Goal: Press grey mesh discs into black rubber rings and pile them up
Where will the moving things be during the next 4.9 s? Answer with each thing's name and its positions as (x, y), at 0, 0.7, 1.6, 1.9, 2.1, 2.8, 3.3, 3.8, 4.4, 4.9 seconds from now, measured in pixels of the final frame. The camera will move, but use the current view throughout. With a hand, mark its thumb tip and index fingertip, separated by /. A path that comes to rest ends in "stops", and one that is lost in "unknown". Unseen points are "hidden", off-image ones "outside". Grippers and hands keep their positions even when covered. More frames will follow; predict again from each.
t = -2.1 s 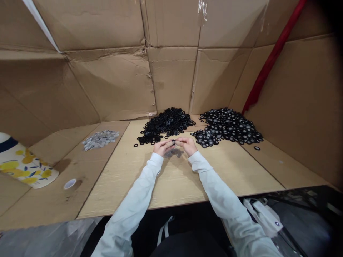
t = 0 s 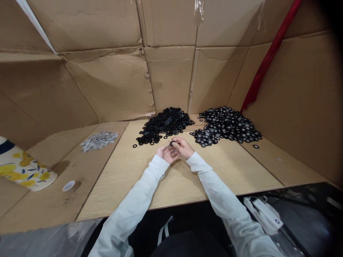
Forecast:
black rubber ring with grey mesh disc: (173, 143) (173, 144) (173, 144) (172, 142) (172, 142) (177, 141) (208, 131) hidden hidden hidden
black rubber ring: hidden hidden hidden hidden hidden hidden hidden (150, 132) (160, 144) (168, 147)
left hand: (171, 143)/(175, 144) (170, 140)/(173, 143) (171, 143)/(173, 142) (168, 141)/(173, 143) (169, 142)/(173, 142) (166, 140)/(164, 140) (152, 134)/(150, 134) (153, 132)/(153, 131) (161, 145)/(161, 140) (167, 148)/(167, 144)
right hand: (173, 143)/(171, 143) (174, 144)/(169, 142) (174, 144)/(170, 142) (173, 143)/(170, 142) (173, 142)/(171, 142) (180, 141)/(177, 140) (207, 134)/(204, 131) (178, 150)/(177, 148) (177, 145)/(175, 146) (171, 145)/(170, 146)

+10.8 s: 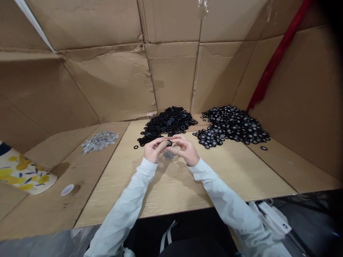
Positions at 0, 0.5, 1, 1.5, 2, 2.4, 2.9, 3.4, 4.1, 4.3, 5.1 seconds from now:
left hand: (167, 143)/(167, 141) (173, 148)/(172, 145) (173, 145)/(172, 143) (172, 148)/(172, 145) (172, 147)/(172, 142) (174, 148)/(174, 148) (173, 144)/(174, 143) (172, 145)/(171, 142) (172, 145)/(173, 143) (173, 145)/(174, 143) (171, 143)/(177, 145)
right hand: (170, 150)/(169, 143) (173, 143)/(172, 145) (176, 145)/(173, 145) (176, 148)/(172, 147) (174, 142)/(174, 143) stops

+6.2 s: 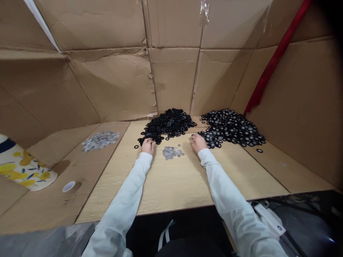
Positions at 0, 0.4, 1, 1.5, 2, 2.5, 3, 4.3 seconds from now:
black rubber ring: (152, 142) (161, 143) (164, 144) (167, 146) (170, 145) (171, 145) stops
left hand: (155, 143)/(156, 144) (159, 143)/(159, 142) (164, 144)/(164, 144) (168, 145)/(166, 145) (172, 149)/(169, 145) stops
right hand: (191, 139)/(189, 139) (180, 146)/(177, 145) (179, 147)/(175, 145) (172, 146)/(171, 145) (170, 145)/(171, 144) (171, 146)/(172, 145) (171, 145)/(172, 147) (172, 144)/(173, 146)

